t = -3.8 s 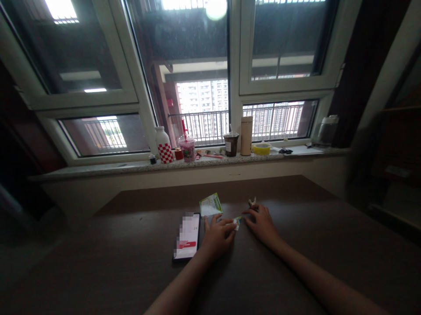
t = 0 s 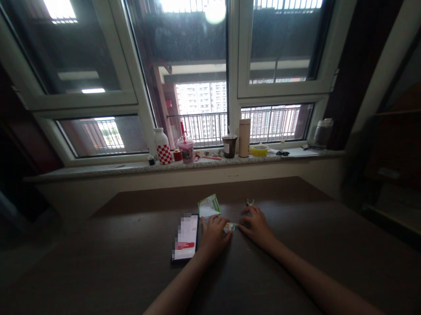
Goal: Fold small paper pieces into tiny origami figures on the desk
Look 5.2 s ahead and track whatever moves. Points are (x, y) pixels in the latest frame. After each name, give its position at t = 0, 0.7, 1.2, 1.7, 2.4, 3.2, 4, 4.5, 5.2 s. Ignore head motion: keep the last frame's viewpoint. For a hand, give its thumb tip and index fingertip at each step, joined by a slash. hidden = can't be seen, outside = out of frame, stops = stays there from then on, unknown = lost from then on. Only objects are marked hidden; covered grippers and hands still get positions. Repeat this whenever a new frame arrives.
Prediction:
small folded white and green paper: (230, 227) (231, 228) (234, 219) (233, 220) (232, 221) (233, 222) (232, 227) stops

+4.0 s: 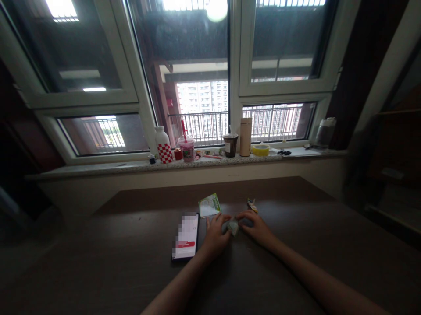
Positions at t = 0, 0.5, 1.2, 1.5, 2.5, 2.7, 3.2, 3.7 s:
left hand: (229, 231)/(232, 220) (225, 230)/(231, 223) (231, 229)/(231, 226) (231, 231)/(231, 227) (232, 230)/(233, 229) (232, 231)/(233, 227) (232, 231)/(232, 220) (233, 232)/(232, 221)
right hand: (240, 224)/(236, 221) (242, 227)/(235, 227) (242, 230)/(235, 229) (242, 231)/(235, 229) (237, 229)/(236, 229) (237, 228)/(236, 229) (236, 227)/(233, 225) (237, 228)/(232, 223)

